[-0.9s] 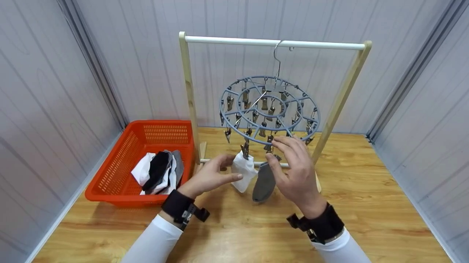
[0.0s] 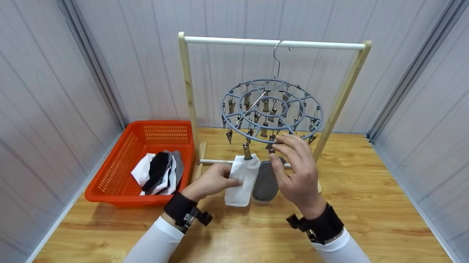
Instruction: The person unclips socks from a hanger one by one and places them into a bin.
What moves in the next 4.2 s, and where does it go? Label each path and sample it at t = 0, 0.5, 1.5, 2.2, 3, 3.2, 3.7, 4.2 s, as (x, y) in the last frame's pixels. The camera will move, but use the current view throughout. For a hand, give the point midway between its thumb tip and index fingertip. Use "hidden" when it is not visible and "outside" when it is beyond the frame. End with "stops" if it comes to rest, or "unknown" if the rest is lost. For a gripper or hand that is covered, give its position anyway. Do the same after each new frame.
white sock: (243, 180) (243, 184) (242, 188) (243, 187) (243, 187) (243, 188) (240, 189) (233, 194)
right hand: (270, 149) (262, 155) stops

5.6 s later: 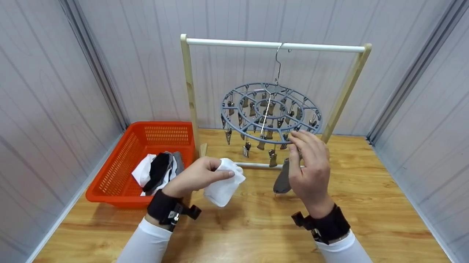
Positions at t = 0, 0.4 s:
left hand: (228, 176) (220, 170)

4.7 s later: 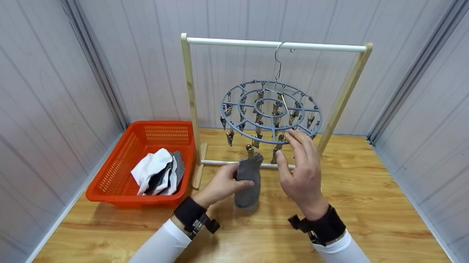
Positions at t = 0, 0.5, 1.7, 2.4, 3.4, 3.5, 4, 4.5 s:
gray sock: (248, 182) (249, 185) (251, 190) (250, 191) (243, 193) (242, 193) (239, 190) (230, 183)
left hand: (250, 177) (251, 179) (254, 184) (254, 184) (249, 187) (248, 186) (246, 183) (237, 173)
right hand: (281, 142) (276, 151) (260, 153) (262, 152) (263, 152) (262, 153) (269, 150) (292, 139)

